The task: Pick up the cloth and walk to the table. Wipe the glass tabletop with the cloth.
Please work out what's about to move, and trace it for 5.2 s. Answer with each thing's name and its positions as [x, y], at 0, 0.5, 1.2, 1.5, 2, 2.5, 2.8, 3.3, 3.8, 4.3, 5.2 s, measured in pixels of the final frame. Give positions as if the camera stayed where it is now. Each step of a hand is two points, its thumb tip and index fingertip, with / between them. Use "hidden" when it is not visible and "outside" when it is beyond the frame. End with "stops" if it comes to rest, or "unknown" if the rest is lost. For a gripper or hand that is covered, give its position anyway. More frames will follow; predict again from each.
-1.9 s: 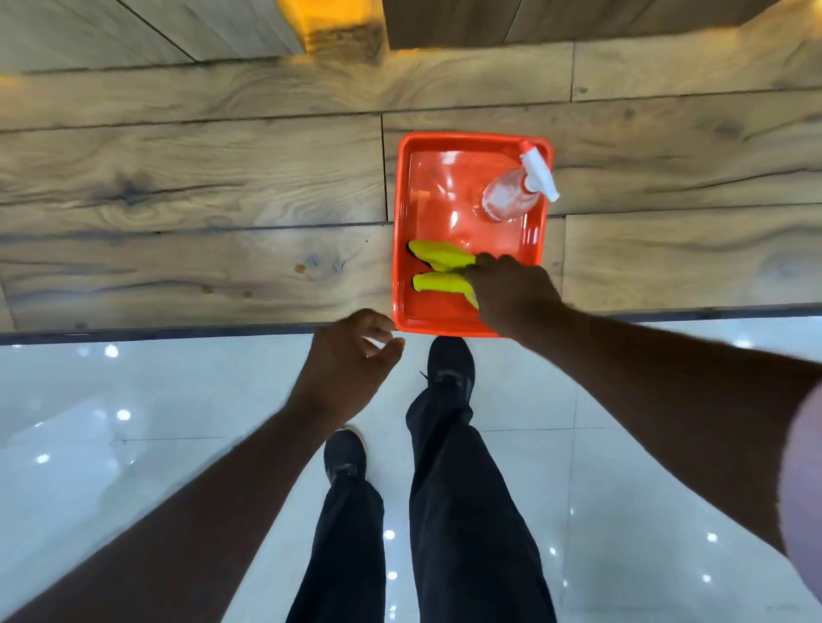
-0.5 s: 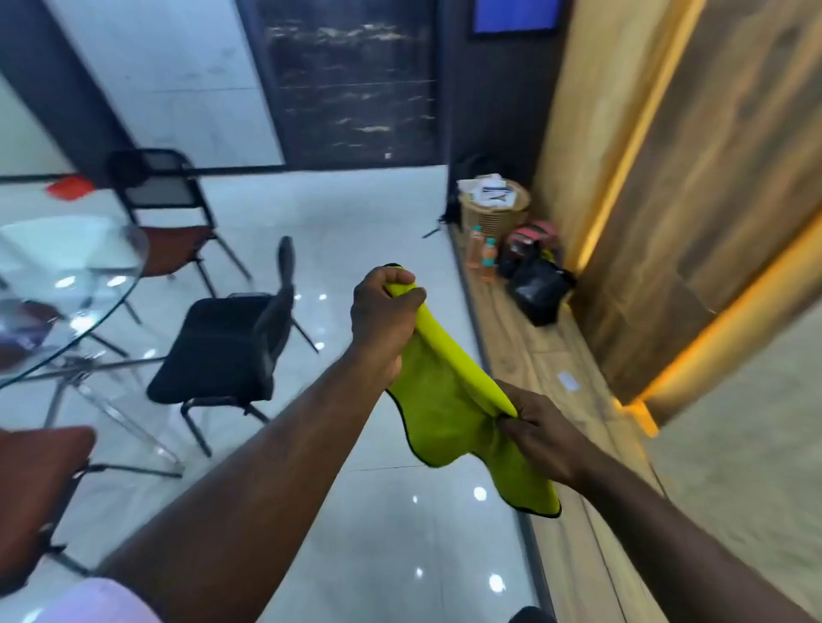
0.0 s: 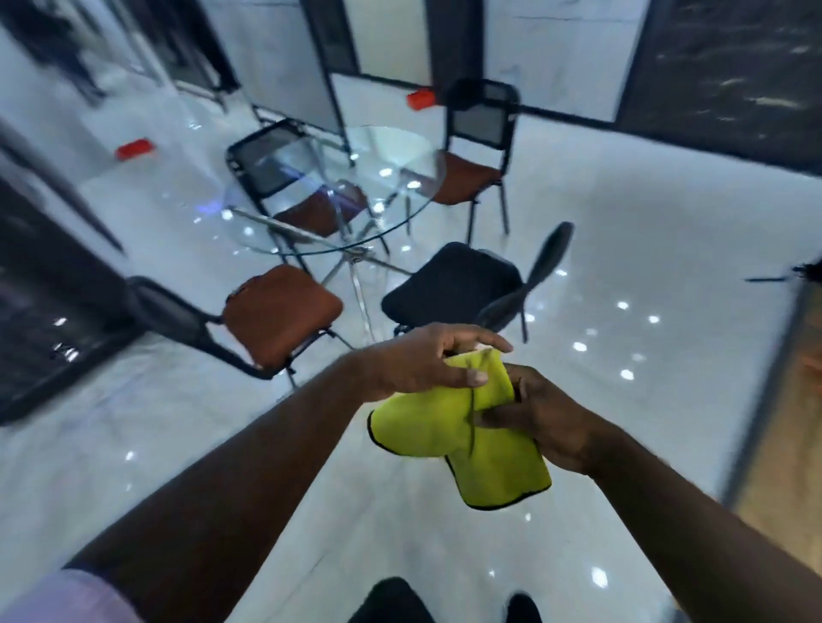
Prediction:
yellow cloth with black trim: [462, 430] [320, 342] [207, 287] [234, 272] [244, 229] [238, 158] [221, 95] [254, 137] [230, 105] [262, 172] [279, 225]
left hand: [485, 376]/[498, 352] [291, 315]/[278, 308] [184, 247]/[190, 240] [210, 243]/[224, 237] [213, 203]/[225, 202] [208, 159]/[201, 145] [190, 97]/[178, 73] [229, 108]/[240, 119] [233, 90]/[239, 102] [232, 150]/[234, 177] [231, 238]/[238, 248]
right hand: [467, 424]/[450, 387] [346, 339]/[352, 326] [278, 280]/[271, 277] [280, 280]/[273, 284] [286, 236]/[281, 239] [285, 151]/[272, 143] [250, 72]/[257, 56] [271, 128]/[275, 131] [239, 108]/[235, 96] [259, 173]/[263, 173] [273, 240]/[263, 234]

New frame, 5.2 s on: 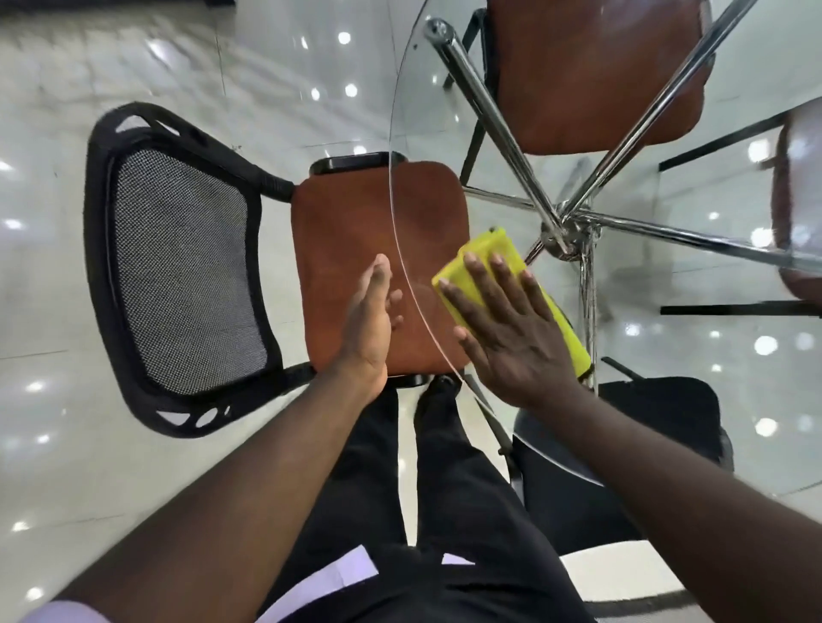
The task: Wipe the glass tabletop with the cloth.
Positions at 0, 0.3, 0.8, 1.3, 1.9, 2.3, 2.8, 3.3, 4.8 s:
yellow cloth with black trim: [507, 306] [494, 317] [557, 231] [471, 110] [516, 65] [544, 76] [632, 155] [539, 44] [579, 389]
left hand: [382, 256]/[387, 252] [388, 219]/[357, 204] [428, 195]/[364, 162] [417, 197]/[373, 175] [420, 196]/[385, 160] [484, 181]/[450, 120] [483, 190]/[453, 124] [488, 186]/[454, 125] [533, 262]/[537, 211]
right hand: [466, 334]/[458, 289] [447, 348]/[421, 310] [508, 242]/[499, 192] [416, 129]/[395, 81] [459, 73]/[441, 23] [490, 94]/[469, 53] [574, 164]/[572, 111] [498, 42]/outside [538, 354]/[568, 320]

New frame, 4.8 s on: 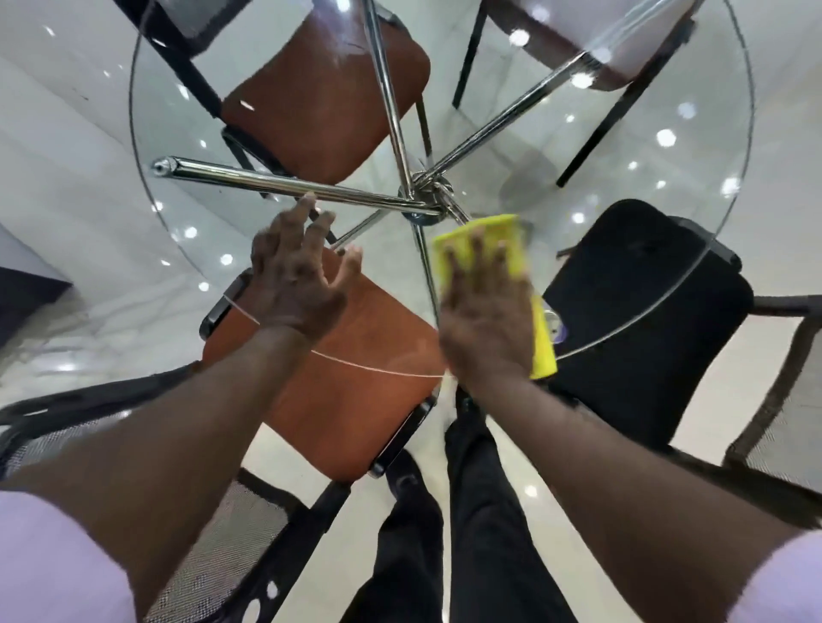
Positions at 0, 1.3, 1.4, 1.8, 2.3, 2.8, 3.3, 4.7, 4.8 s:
yellow cloth with black trim: [493, 295] [537, 136] [559, 115] [580, 230] [574, 282] [700, 227] [738, 123] [731, 158] [731, 161]
left hand: [361, 244]/[333, 209] [453, 246]/[432, 191] [454, 246]/[433, 190] [456, 241]/[433, 190] [469, 239]/[442, 190] [576, 202]/[564, 142] stops
right hand: [440, 301]/[433, 257] [504, 153]/[484, 120] [537, 121]/[526, 91] [540, 242]/[529, 205] [525, 286]/[522, 245] [653, 207]/[682, 168] [704, 103]/[714, 70] [753, 133]/[779, 105] [746, 147]/[777, 119]

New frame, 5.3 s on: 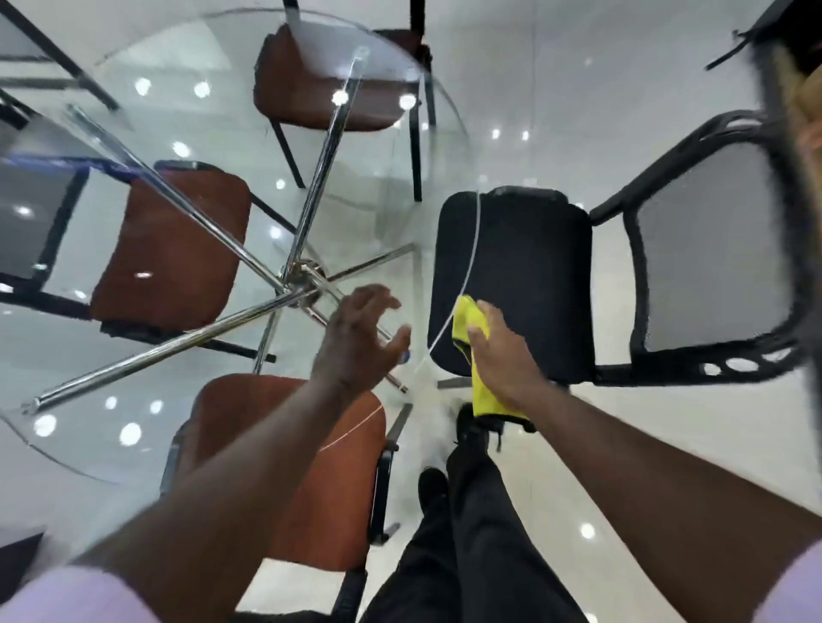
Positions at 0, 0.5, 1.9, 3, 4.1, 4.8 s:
yellow cloth with black trim: [485, 362] outside outside outside [379, 71] [238, 57]
left hand: [407, 328]/[396, 308] outside outside outside [457, 120]/[435, 152] [367, 115]/[343, 143]
right hand: [473, 322]/[483, 299] outside outside outside [421, 91]/[415, 115] [256, 81]/[230, 96]

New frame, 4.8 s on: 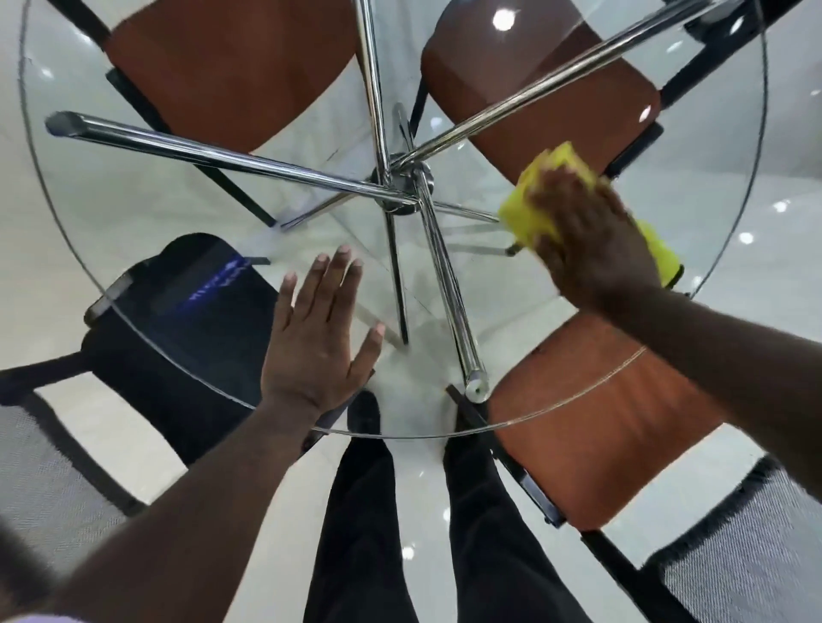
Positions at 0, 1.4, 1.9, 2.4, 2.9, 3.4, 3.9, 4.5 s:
yellow cloth with black trim: [586, 225] [422, 181] [468, 267] [659, 217] [631, 202] [664, 150] [729, 235] [646, 337]
left hand: [373, 321]/[349, 258] [371, 325]/[341, 260] [374, 324]/[348, 262] [524, 244]/[516, 179] [529, 250]/[523, 184] [524, 253]/[516, 188] [526, 251]/[520, 187] [530, 254]/[523, 193]
right hand: [538, 227]/[536, 177] [382, 210]/[349, 169] [448, 266]/[420, 230] [611, 230]/[595, 190] [604, 202]/[579, 164] [625, 177]/[603, 137] [708, 193]/[737, 147] [650, 312]/[708, 302]

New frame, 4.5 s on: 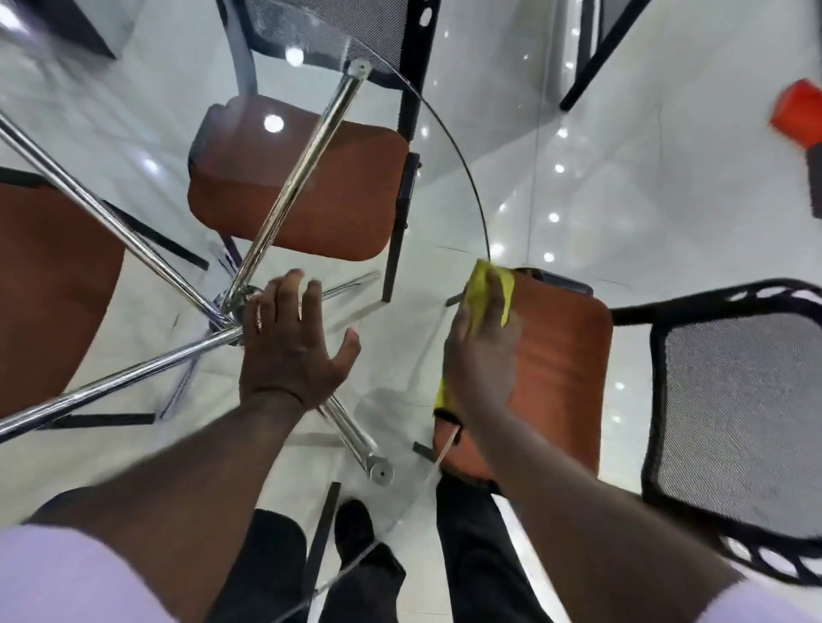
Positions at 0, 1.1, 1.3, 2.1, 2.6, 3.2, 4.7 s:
yellow cloth with black trim: [477, 337] hidden hidden outside outside outside [423, 23]

